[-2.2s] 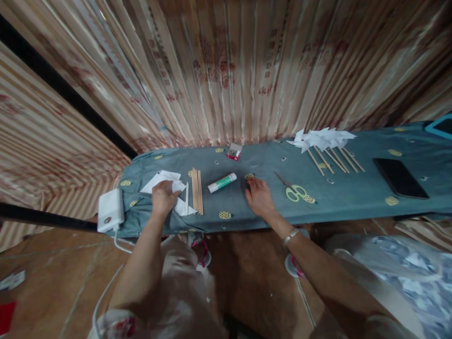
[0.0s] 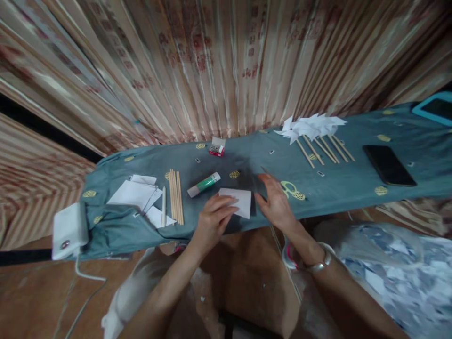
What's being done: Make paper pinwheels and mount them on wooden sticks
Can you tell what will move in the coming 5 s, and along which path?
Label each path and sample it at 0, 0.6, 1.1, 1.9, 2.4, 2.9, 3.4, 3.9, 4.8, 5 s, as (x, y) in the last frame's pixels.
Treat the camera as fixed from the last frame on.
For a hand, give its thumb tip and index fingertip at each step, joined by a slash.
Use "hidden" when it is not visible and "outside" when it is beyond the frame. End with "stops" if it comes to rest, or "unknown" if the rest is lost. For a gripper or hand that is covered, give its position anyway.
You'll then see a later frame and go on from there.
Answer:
left hand: (231, 211)/(239, 211) (235, 220)/(241, 214) (239, 216)/(242, 211) (234, 212)/(239, 202) (245, 223)/(246, 206) (246, 225)/(246, 206) (248, 226)/(246, 206) (245, 226)/(246, 205) (223, 227)/(225, 209) (226, 223)/(227, 202)
right hand: (257, 193)/(255, 175) (257, 216)/(249, 214) (246, 213)/(241, 212) (248, 196)/(247, 201) (249, 195)/(248, 199) (249, 194)/(248, 199) (249, 193)/(248, 198) (250, 199)/(254, 185) (256, 202)/(255, 194) (251, 206)/(251, 204)

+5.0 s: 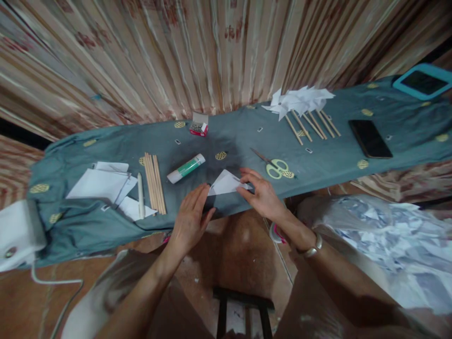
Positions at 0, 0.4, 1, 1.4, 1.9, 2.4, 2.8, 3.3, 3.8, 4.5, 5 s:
white paper square: (227, 184) (224, 181) (235, 190) (229, 191) (227, 191) (228, 188) (228, 188) (229, 188) (229, 189) (228, 191) (224, 193)
left hand: (213, 208)/(212, 186) (222, 201)/(229, 181) (230, 203)/(233, 200) (222, 205)/(224, 203) (217, 200)/(216, 187) (233, 216)/(236, 196) (233, 216)/(235, 195) (233, 216)/(234, 196) (224, 218)/(230, 198) (203, 226)/(210, 208) (206, 215)/(203, 192)
right hand: (238, 188)/(238, 186) (236, 193)/(233, 192) (252, 194)/(236, 188) (244, 193)/(239, 196) (239, 186)/(237, 188) (238, 186)/(236, 186) (238, 186)/(236, 187) (236, 189)/(236, 181) (244, 187)/(243, 176) (252, 183)/(246, 175) (238, 192)/(236, 191)

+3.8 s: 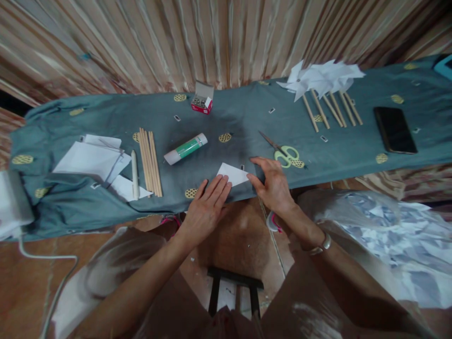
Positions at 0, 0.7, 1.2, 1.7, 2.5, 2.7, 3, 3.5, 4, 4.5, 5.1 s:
white paper square: (232, 175) (230, 177) (225, 178) (220, 175) (214, 176) (214, 177) (210, 174) (213, 173) (226, 179) (225, 162) (231, 155)
left hand: (224, 205)/(231, 185) (201, 212)/(209, 194) (205, 201)/(203, 176) (216, 177)/(215, 187) (214, 175)/(211, 177) (214, 175)/(210, 178) (208, 173)/(204, 174) (212, 173)/(208, 173) (225, 176)/(222, 175) (227, 165)/(223, 167) (235, 161)/(227, 156)
right hand: (248, 174)/(248, 161) (257, 170)/(251, 161) (241, 179)/(239, 178) (233, 171)/(229, 168) (236, 165)/(242, 154) (237, 165)/(244, 155) (248, 158)/(252, 149) (250, 152)/(252, 147) (245, 160)/(247, 151) (286, 147)/(281, 148) (281, 157)/(282, 152)

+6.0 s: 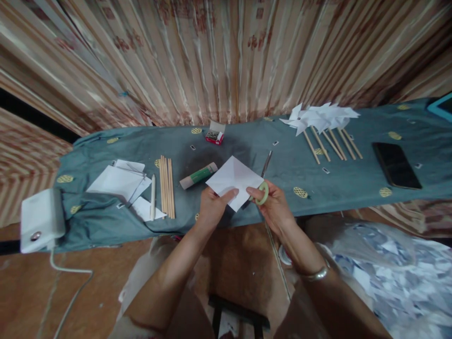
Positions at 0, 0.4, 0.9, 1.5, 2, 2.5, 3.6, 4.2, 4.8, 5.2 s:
white paper square: (235, 182) (239, 183) (219, 171) (224, 174) (224, 174) (224, 174) (227, 177) (228, 177) (228, 177) (219, 169)
green-handled scissors: (263, 184) (267, 186) (242, 218) (240, 217) (240, 217) (240, 218) (241, 216) (240, 216) (241, 217) (253, 216)
left hand: (240, 189)/(234, 183) (240, 192)/(234, 197) (224, 181)/(221, 179) (227, 185)/(224, 182) (227, 184)/(224, 182) (227, 185)/(223, 182) (231, 188)/(228, 186) (231, 188)/(228, 186) (230, 187)/(227, 184) (220, 181)/(219, 176)
right hand: (247, 190)/(253, 186) (255, 189)/(258, 189) (234, 230)/(231, 223) (234, 227)/(232, 223) (233, 228)/(232, 223) (231, 229)/(232, 225) (232, 225)/(233, 223) (231, 227)/(234, 222) (232, 227)/(234, 225) (248, 223)/(245, 223)

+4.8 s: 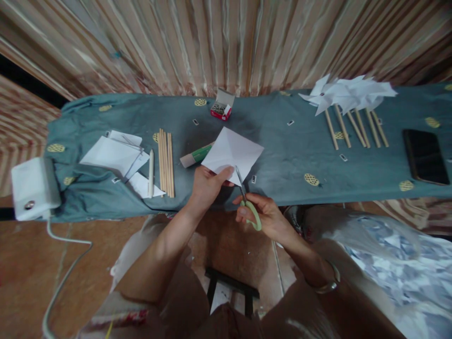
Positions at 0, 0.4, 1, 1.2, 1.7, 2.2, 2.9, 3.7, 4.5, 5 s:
white paper square: (233, 155) (223, 145) (251, 173) (252, 173) (244, 162) (228, 151) (229, 153) (228, 152) (230, 156) (231, 157)
green-handled scissors: (246, 200) (259, 200) (288, 173) (286, 172) (276, 175) (251, 198) stops
left hand: (234, 167)/(231, 164) (224, 159)/(223, 154) (246, 179)/(243, 180) (247, 177)/(243, 179) (238, 162)/(241, 158) (222, 153)/(226, 151) (222, 153)/(226, 153) (220, 153)/(224, 152) (223, 154)/(227, 155) (223, 157)/(229, 156)
right hand: (234, 210)/(236, 208) (253, 207)/(248, 206) (274, 175)/(274, 171) (267, 179)/(271, 172) (264, 176)/(262, 177) (246, 209)/(241, 206) (244, 210)/(240, 206) (241, 211)/(240, 206) stops

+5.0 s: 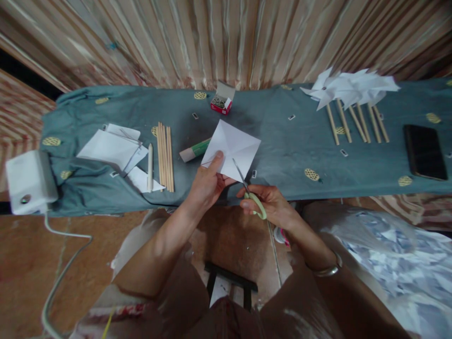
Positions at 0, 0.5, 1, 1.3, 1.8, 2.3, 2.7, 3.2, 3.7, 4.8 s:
white paper square: (232, 151) (231, 150) (223, 144) (220, 145) (252, 185) (253, 163) (243, 162) (223, 146) (229, 150) (229, 150)
green-handled scissors: (249, 192) (248, 192) (251, 198) (267, 195) (290, 173) (286, 165) (277, 167) (254, 196) stops
left hand: (224, 151)/(230, 150) (224, 151)/(229, 151) (219, 142)/(220, 143) (217, 144)/(216, 142) (250, 180)/(247, 181) (257, 178)/(249, 183) (251, 173)/(243, 168) (231, 158)/(224, 152) (234, 162)/(228, 158) (235, 162)/(229, 158)
right hand: (238, 205)/(239, 200) (237, 205)/(240, 200) (244, 210)/(243, 209) (262, 205)/(257, 202) (269, 183)/(274, 172) (267, 168)/(273, 165) (258, 171)/(264, 166) (246, 204)/(243, 200) (246, 206)/(244, 209) (243, 208)/(244, 209)

